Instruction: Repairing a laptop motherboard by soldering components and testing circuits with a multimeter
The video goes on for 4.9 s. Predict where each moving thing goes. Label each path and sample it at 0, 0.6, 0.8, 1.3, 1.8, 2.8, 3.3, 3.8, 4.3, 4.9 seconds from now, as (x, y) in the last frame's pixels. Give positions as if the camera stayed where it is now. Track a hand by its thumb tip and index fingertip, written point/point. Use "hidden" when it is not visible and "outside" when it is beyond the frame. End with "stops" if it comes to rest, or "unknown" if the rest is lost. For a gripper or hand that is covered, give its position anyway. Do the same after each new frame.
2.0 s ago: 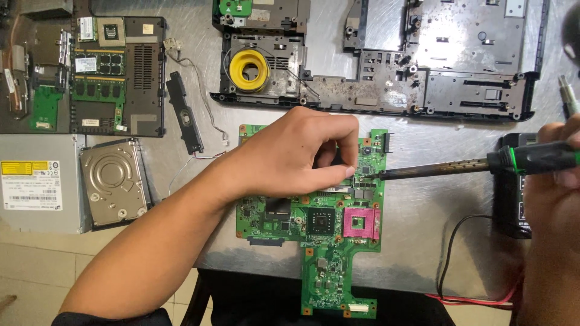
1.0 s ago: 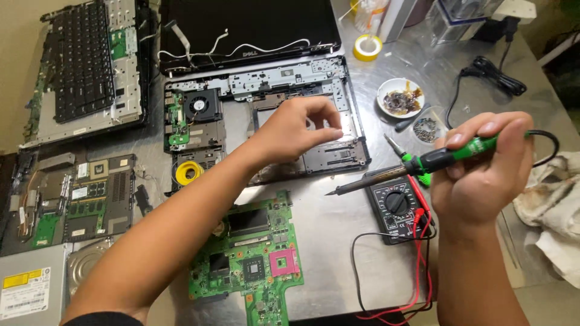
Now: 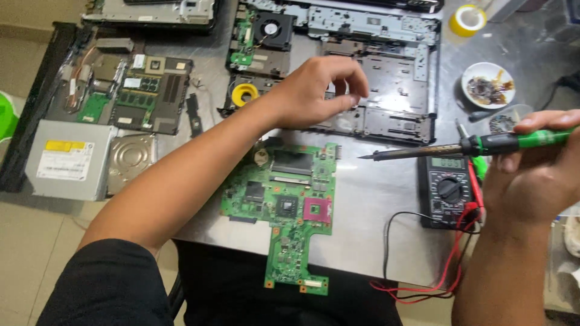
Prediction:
green and black soldering iron: (480, 146) (431, 212) (434, 217) (423, 226) (420, 223) (415, 221) (417, 222) (416, 222) (419, 215) outside
left hand: (355, 101)/(365, 97) (300, 198)/(318, 144) (300, 199)/(316, 144) (300, 200)/(313, 146) (299, 200)/(315, 145) (299, 199)/(314, 146) (301, 199)/(315, 144) (300, 200)/(316, 144) (293, 159)/(309, 110) (249, 112)/(249, 74)
right hand: outside/(559, 126) (479, 225)/(464, 218) (480, 231)/(465, 225) (457, 220)/(452, 234) (473, 243)/(451, 228) (474, 246)/(450, 231) (478, 252)/(470, 233) (479, 253)/(476, 238) (455, 222)/(456, 229) outside

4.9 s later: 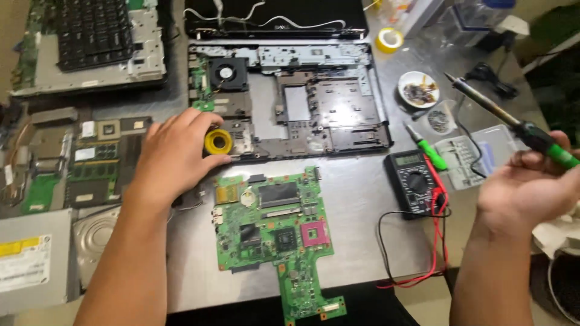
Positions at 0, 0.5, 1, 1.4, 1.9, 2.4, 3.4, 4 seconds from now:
green and black soldering iron: (527, 133) (523, 88) (519, 88) (524, 92) (523, 93) (521, 92) (513, 93) (513, 94)
yellow solder wire spool: (217, 142) (235, 134) (349, 91) (410, 74) (414, 80) (400, 89) (400, 97) (401, 95)
left hand: (229, 161)/(221, 125) (231, 130)/(234, 121) (355, 82)/(356, 73) (413, 68)/(421, 61) (417, 77)/(425, 68) (401, 81)/(405, 73) (404, 88)/(405, 84) (402, 86)/(402, 81)
right hand: outside/(574, 155) outside outside/(556, 79) outside/(557, 84) outside/(558, 86) outside/(560, 84) (562, 84)/(535, 89) (564, 85)/(538, 90)

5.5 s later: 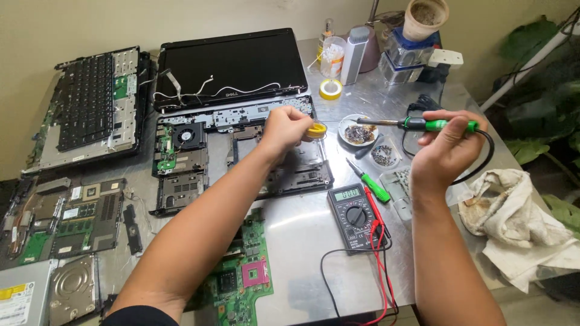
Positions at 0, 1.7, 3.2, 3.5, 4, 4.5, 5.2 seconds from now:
green and black soldering iron: (408, 123) hidden (325, 225) (294, 222) (274, 210) (246, 201) (248, 201)
yellow solder wire spool: (315, 130) (189, 220) stops
left hand: (311, 125)/(306, 125) (196, 218)/(189, 214) (196, 218)/(191, 215) stops

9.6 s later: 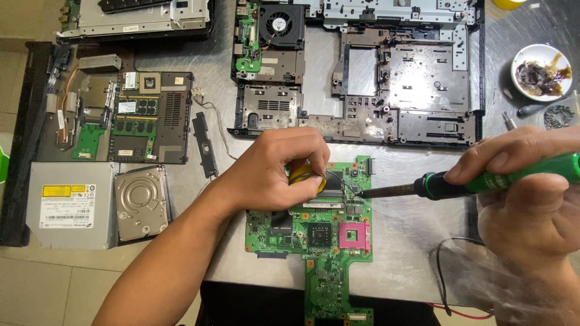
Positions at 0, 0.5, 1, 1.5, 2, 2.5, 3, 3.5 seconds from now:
right hand: (555, 179)/(508, 161) (555, 179)/(510, 163) (557, 181)/(508, 162) (555, 179)/(508, 163) (555, 177)/(508, 163) (556, 179)/(510, 159) (557, 177)/(514, 157) (562, 166)/(521, 150)

